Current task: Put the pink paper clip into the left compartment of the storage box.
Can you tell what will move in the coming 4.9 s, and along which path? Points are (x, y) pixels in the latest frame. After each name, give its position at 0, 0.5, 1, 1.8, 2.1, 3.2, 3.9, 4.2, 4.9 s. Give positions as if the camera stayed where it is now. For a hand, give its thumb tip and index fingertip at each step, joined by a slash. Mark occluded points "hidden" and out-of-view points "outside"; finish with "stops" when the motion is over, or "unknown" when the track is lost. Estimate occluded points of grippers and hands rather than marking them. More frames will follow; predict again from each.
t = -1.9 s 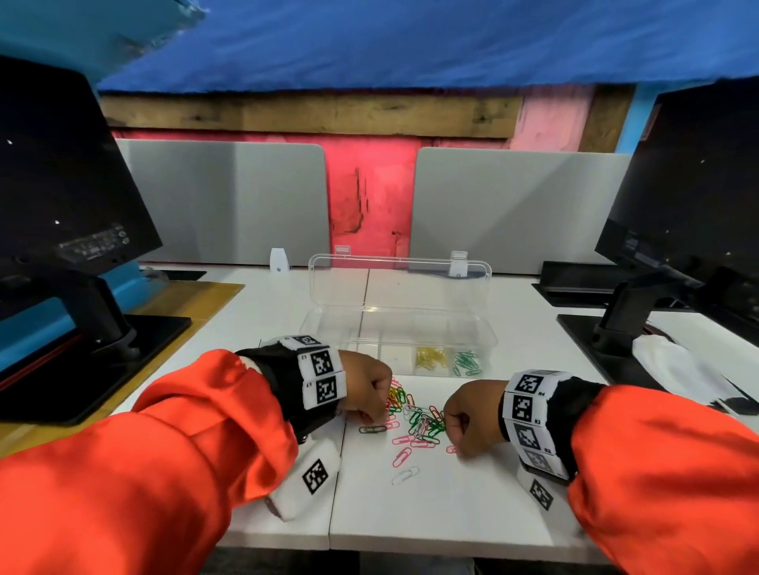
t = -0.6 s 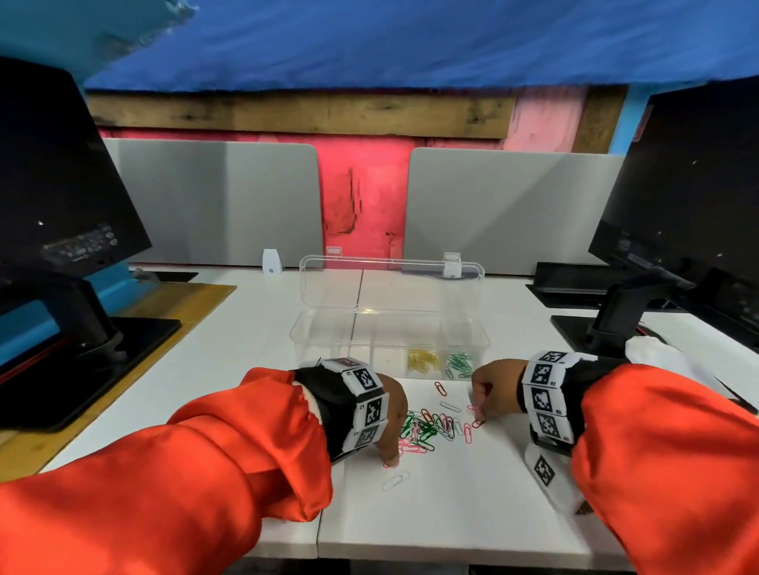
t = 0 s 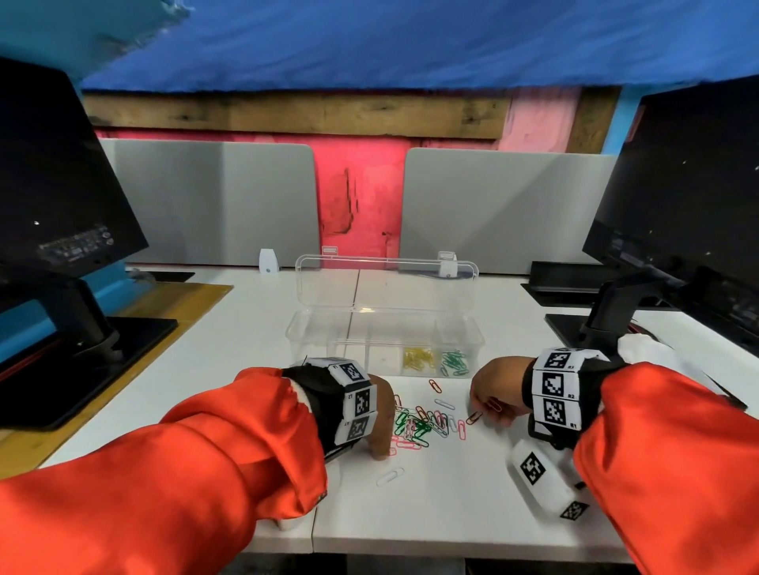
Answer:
bunch of pink paper clips: (493, 405) hidden hidden (481, 396) (479, 400) hidden (485, 400) (469, 384) (398, 322)
bunch of pink paper clips: hidden (368, 397) (369, 382) hidden hidden hidden hidden (360, 368) hidden
left hand: (386, 447)/(386, 426) (382, 393)/(385, 381) (383, 382)/(391, 385) (392, 437)/(393, 430) (388, 428)/(390, 428) (412, 452)/(410, 440) (400, 425)/(394, 426) (372, 375)/(375, 362) (388, 305)/(389, 307)
right hand: (491, 402)/(483, 418) (452, 433)/(468, 423) (458, 429)/(466, 413) (473, 396)/(453, 399) (471, 388)/(467, 399) (456, 409)/(469, 402) (474, 400)/(477, 392) (464, 381)/(446, 381) (407, 298)/(400, 298)

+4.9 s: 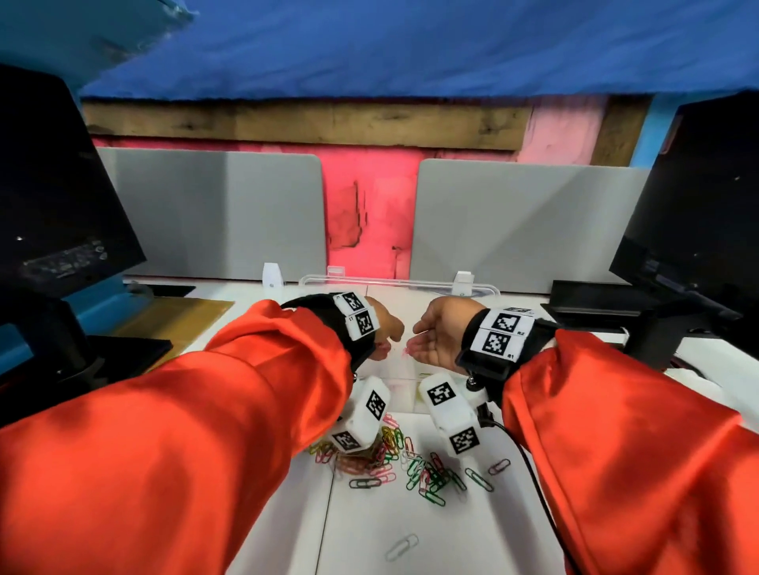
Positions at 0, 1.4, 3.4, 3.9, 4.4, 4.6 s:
bunch of pink paper clips: (410, 351) (400, 389) stops
left hand: (399, 333)/(400, 336) (363, 479)/(366, 464) unknown
right hand: (421, 326)/(414, 326) (481, 480)/(489, 484) (483, 459)/(484, 459) (497, 441)/(480, 456) (434, 487)/(440, 470) (436, 483)/(440, 468)

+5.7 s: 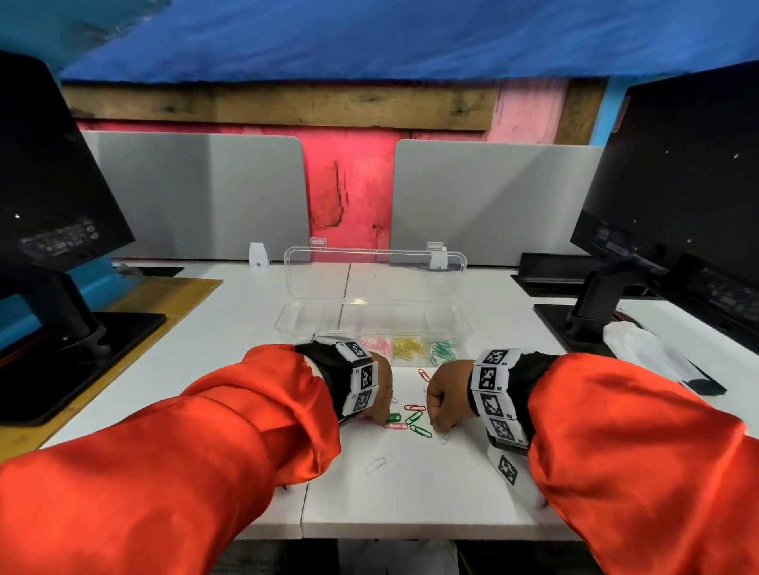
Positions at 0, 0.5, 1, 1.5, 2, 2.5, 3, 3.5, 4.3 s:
bunch of green paper clips: hidden hidden (391, 369) (348, 362) hidden hidden hidden hidden (384, 358)
bunch of green paper clips: hidden hidden hidden hidden (453, 398) (461, 395) (470, 392) (477, 376) (473, 379)
right hand: (432, 424)/(436, 419) (459, 399)/(447, 406) (441, 426)/(442, 418) (433, 405)/(445, 411) (448, 394)/(435, 413) (412, 438)/(424, 429) (439, 401)/(447, 397) (462, 371)/(445, 371) (473, 370)/(451, 375)

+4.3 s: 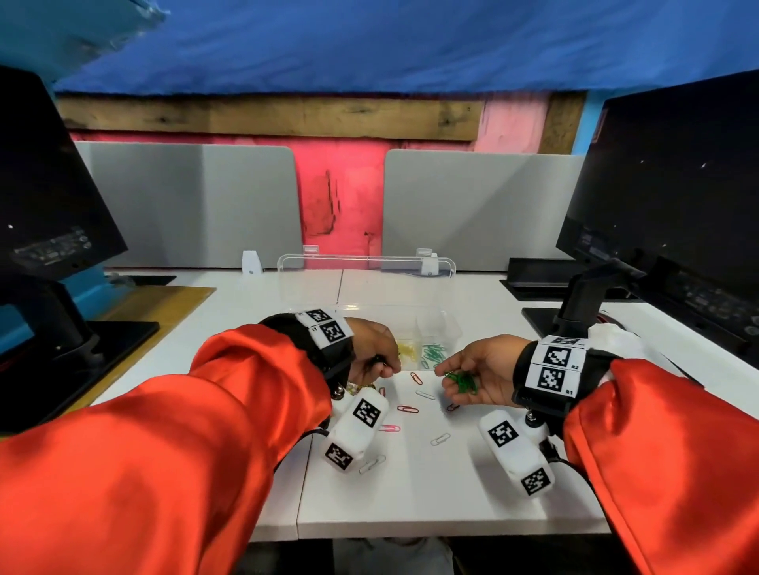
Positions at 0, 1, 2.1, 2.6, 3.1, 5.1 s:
bunch of green paper clips: (376, 362) (410, 316) hidden hidden hidden hidden
bunch of green paper clips: (463, 381) (461, 309) (435, 352) stops
left hand: (390, 372)/(392, 360) (411, 313)/(424, 306) (392, 391)/(400, 388) (404, 407)/(405, 395) (401, 400)/(398, 394) (394, 375)/(389, 368)
right hand: (463, 372)/(441, 376) (484, 322)/(456, 303) (462, 394)/(445, 394) (454, 400)/(461, 399) (455, 381)/(452, 393) (455, 368)/(436, 367)

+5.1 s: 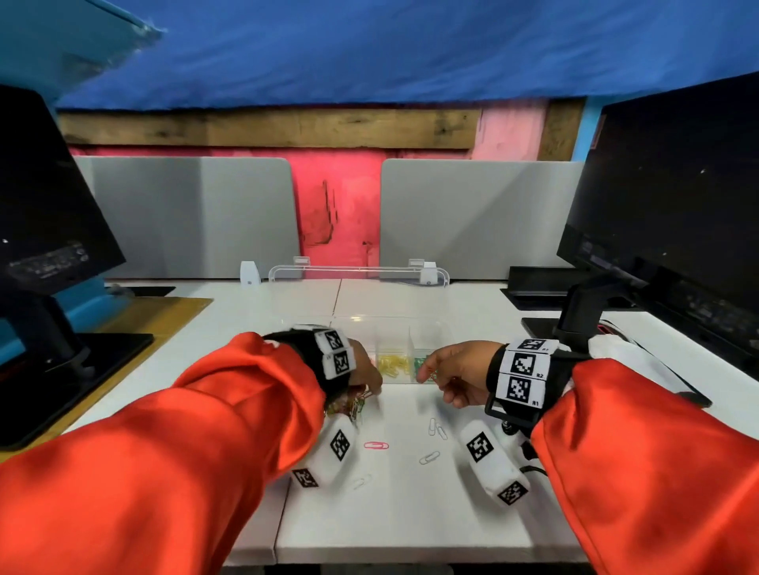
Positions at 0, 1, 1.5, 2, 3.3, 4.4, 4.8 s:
left hand: (384, 389)/(377, 383) (283, 312)/(293, 307) (316, 305)/(315, 307) (308, 375)/(311, 368) (334, 441)/(331, 432) (295, 385)/(291, 384) (308, 427)/(317, 416)
right hand: (446, 382)/(426, 382) (375, 328)/(347, 317) (339, 319)/(321, 315) (350, 353)/(340, 357) (394, 391)/(382, 409) (367, 400)/(367, 394) (377, 413)/(386, 412)

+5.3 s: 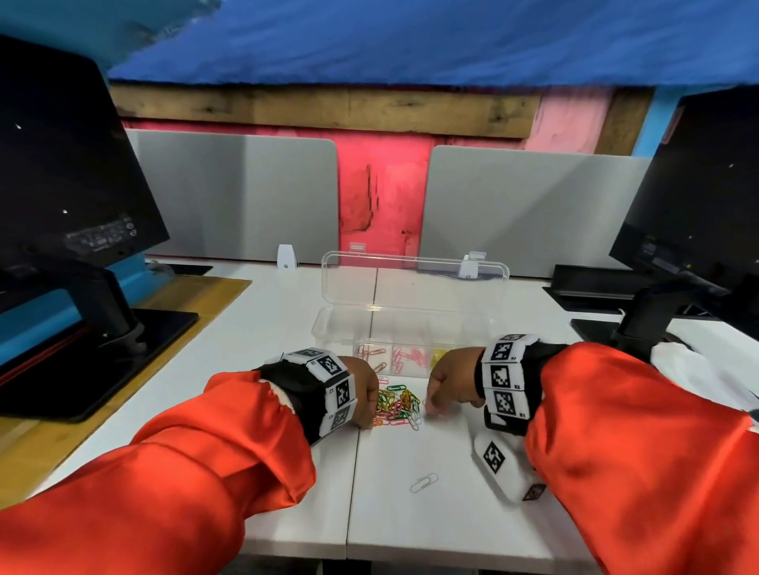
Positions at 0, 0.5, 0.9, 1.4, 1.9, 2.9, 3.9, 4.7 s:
bunch of pink paper clips: hidden hidden hidden hidden (341, 385) hidden hidden (390, 316)
bunch of pink paper clips: hidden (445, 394) hidden hidden hidden hidden hidden (452, 322)
left hand: (372, 418)/(376, 412) (377, 428)/(371, 415) (377, 423)/(366, 419) (377, 409)/(369, 406) (347, 372)/(355, 369) (355, 448)/(354, 435) (355, 446)/(355, 445) (400, 303)/(405, 307)
right hand: (430, 405)/(432, 408) (439, 389)/(430, 390) (416, 408)/(416, 415) (400, 428)/(406, 424) (400, 428)/(403, 416) (402, 399)/(389, 394) (427, 391)/(431, 392) (457, 303)/(434, 312)

